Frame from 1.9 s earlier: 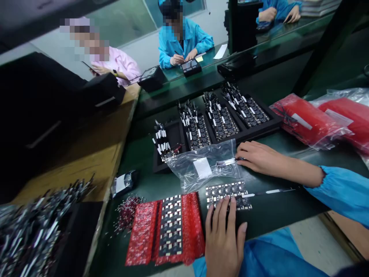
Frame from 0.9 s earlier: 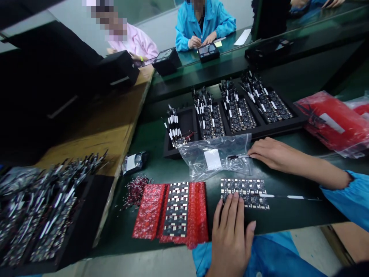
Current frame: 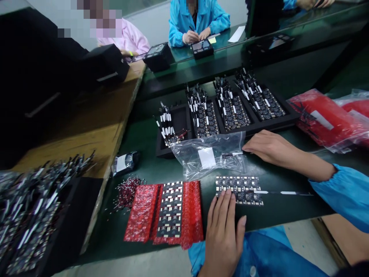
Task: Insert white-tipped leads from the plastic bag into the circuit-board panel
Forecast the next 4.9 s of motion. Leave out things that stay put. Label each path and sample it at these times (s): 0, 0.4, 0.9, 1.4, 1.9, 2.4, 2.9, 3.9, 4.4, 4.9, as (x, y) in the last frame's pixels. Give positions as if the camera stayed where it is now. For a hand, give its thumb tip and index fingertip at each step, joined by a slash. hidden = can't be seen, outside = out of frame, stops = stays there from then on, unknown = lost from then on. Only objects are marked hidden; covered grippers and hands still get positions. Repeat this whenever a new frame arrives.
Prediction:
white-tipped black lead: hidden (251, 150) (271, 184) (270, 190) (269, 190) stops
right hand: (248, 150)/(242, 151) (249, 148)/(244, 149) (255, 189)/(261, 192) (257, 197)/(266, 198) (260, 198)/(268, 198) stops

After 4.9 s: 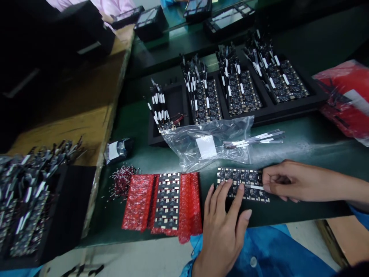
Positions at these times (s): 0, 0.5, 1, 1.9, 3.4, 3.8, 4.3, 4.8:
white-tipped black lead: (278, 190) (277, 192) (278, 193) (290, 184) (290, 184) hidden hidden hidden
white-tipped black lead: hidden hidden hidden (259, 143) (290, 159) (273, 183) (270, 183) (270, 183)
left hand: (246, 212)/(243, 188) (245, 211)/(243, 186) (245, 210)/(244, 186) (246, 209)/(244, 186) (235, 209)/(229, 187) (233, 208)/(229, 187) (236, 208)/(233, 188) (239, 208)/(235, 186)
right hand: (268, 195)/(276, 196) (265, 194)/(275, 198) (261, 194)/(273, 197) (260, 149)/(255, 149) (264, 165)/(261, 167) (261, 190)/(267, 193) stops

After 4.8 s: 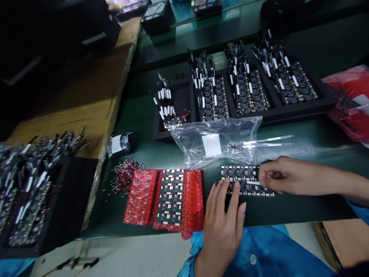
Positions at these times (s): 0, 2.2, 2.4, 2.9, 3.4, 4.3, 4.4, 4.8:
white-tipped black lead: (274, 183) (291, 188) (281, 184) (281, 184) (283, 185) stops
right hand: (263, 189)/(271, 191) (276, 193)/(272, 189) (277, 187)/(272, 185) (280, 188)/(273, 186) (283, 194)/(273, 184) (248, 148)/(249, 153) (248, 149)/(251, 154) (256, 143)/(255, 145)

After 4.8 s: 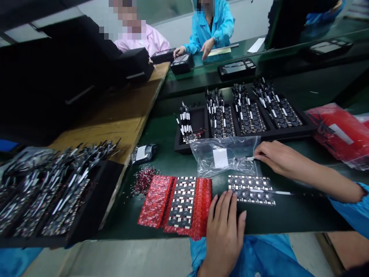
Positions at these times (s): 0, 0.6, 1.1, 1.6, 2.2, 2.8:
white-tipped black lead: (266, 156) (286, 150) (270, 188) (266, 187) stops
right hand: (256, 156)/(256, 159) (265, 151)/(264, 151) (245, 193)/(262, 196) (239, 194)/(258, 195) (243, 192)/(258, 195) (243, 192)/(258, 194)

